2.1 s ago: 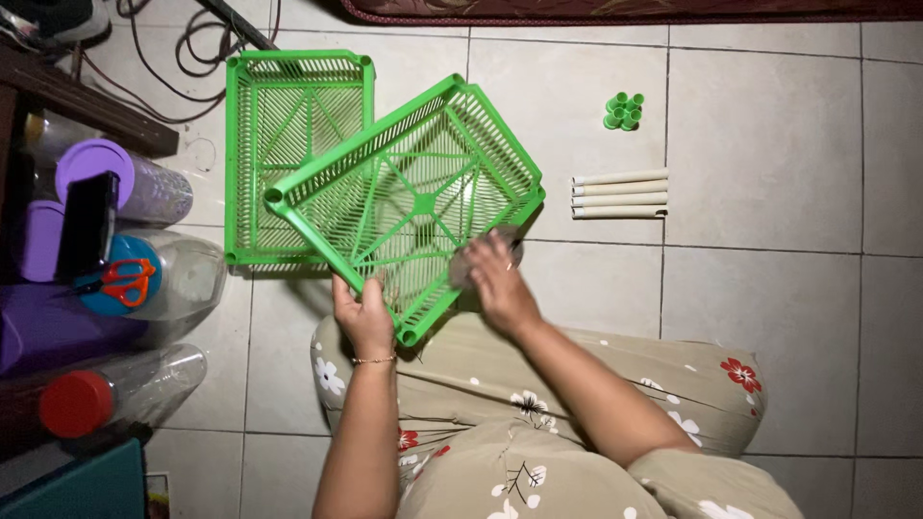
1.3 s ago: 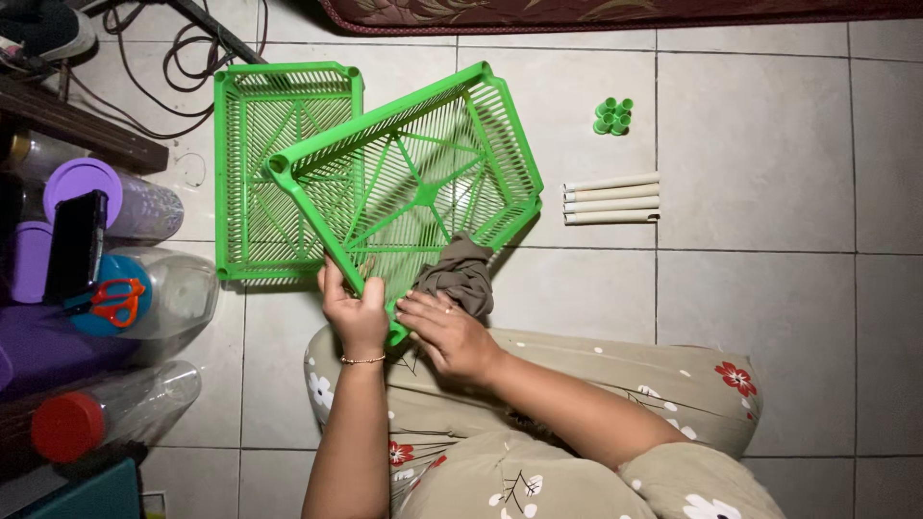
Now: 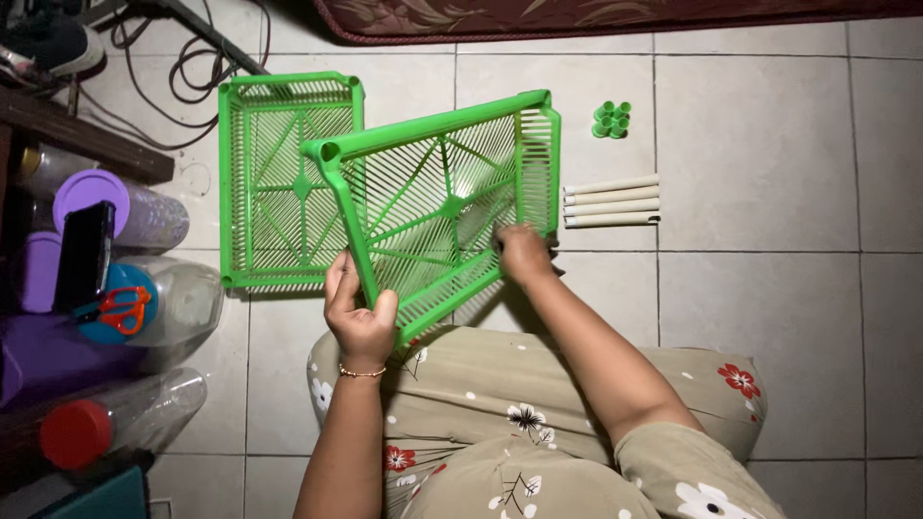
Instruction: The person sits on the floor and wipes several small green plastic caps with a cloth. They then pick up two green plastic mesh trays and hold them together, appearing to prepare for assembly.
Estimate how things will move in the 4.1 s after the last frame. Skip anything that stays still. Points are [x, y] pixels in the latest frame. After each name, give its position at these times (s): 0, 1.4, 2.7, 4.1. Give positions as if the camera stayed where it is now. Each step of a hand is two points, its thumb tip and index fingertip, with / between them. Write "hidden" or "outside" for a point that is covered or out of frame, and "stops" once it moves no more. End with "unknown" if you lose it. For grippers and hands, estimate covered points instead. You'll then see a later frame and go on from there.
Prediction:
green plastic mesh tray: [441, 208] [435, 221] [428, 162] [421, 164]
gray-brown cloth: [493, 231] [509, 254] [503, 192] [497, 197]
left hand: [381, 291]/[358, 249] [367, 259]/[338, 218] [412, 240]/[417, 258] [408, 240]/[411, 250]
right hand: [508, 248]/[499, 245] [513, 285]/[519, 248] [510, 220]/[512, 198] [506, 209]/[505, 202]

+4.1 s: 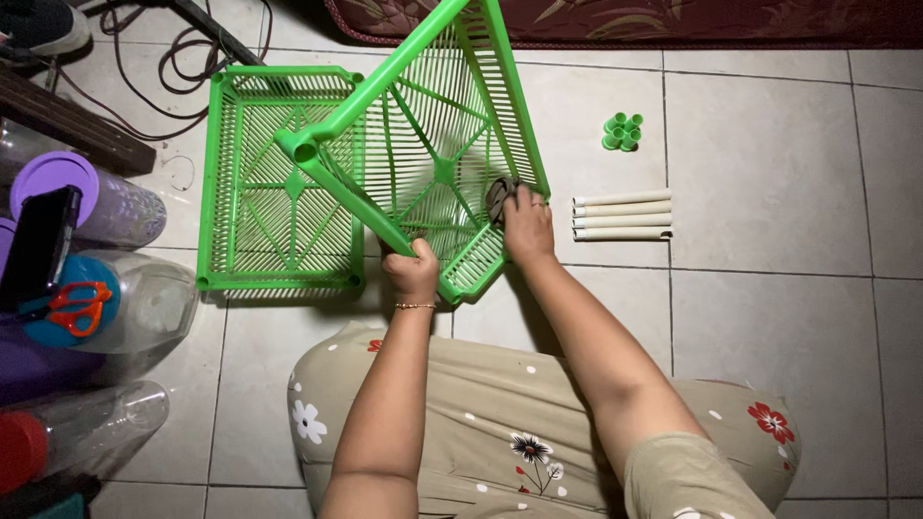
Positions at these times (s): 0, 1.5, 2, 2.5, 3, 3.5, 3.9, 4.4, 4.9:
gray-brown cloth: [503, 202] [558, 262] [561, 264] [556, 270] [550, 266] [560, 265] [560, 268] [557, 270] [564, 262]
right hand: [513, 215]/[511, 208] [502, 239]/[490, 223] [508, 244]/[498, 234] [495, 243]/[495, 225] [489, 240]/[492, 220] [503, 227]/[503, 221] [496, 239]/[495, 231] [490, 241]/[488, 230] [513, 222]/[513, 209]

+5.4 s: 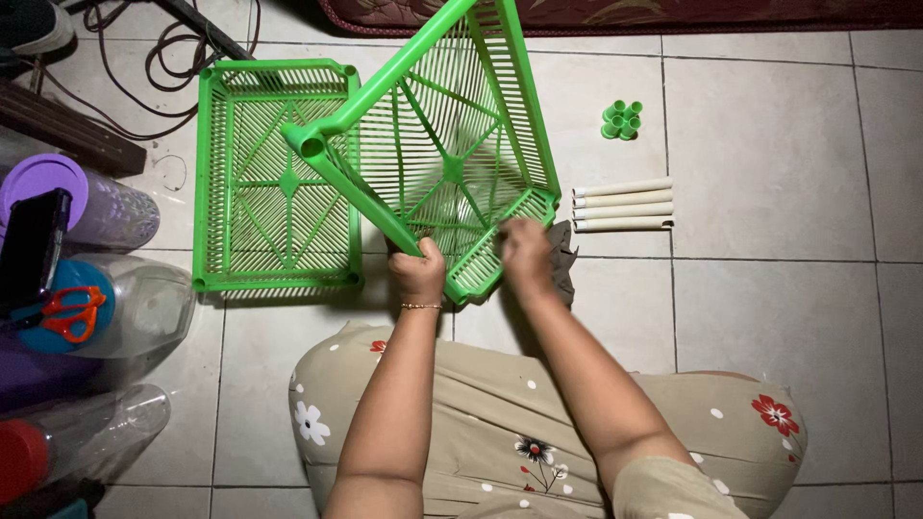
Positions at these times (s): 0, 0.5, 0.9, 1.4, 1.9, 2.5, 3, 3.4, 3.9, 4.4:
green plastic mesh tray: [438, 160] [446, 162] [444, 163] [445, 162] [447, 160] [444, 162] [443, 163] [475, 202] [453, 170] [458, 171]
gray-brown cloth: [557, 259] [542, 208] [549, 223] [545, 216] [535, 263] [537, 260] [540, 272] [552, 292] [562, 279] [546, 270]
left hand: [419, 240]/[419, 245] [424, 241]/[427, 256] [423, 244]/[420, 243] [426, 246]/[432, 256] [426, 244]/[430, 251] [424, 241]/[428, 256] [419, 236]/[411, 230] [451, 223]/[440, 221] [422, 242]/[400, 248] [444, 239]/[397, 234]
right hand: [514, 238]/[502, 228] [531, 207]/[529, 193] [524, 211]/[529, 191] [520, 212]/[530, 191] [477, 284]/[474, 265] [541, 228]/[544, 225] [557, 238]/[548, 231] [593, 259]/[571, 256] [585, 255]/[593, 253] [558, 248]/[565, 240]

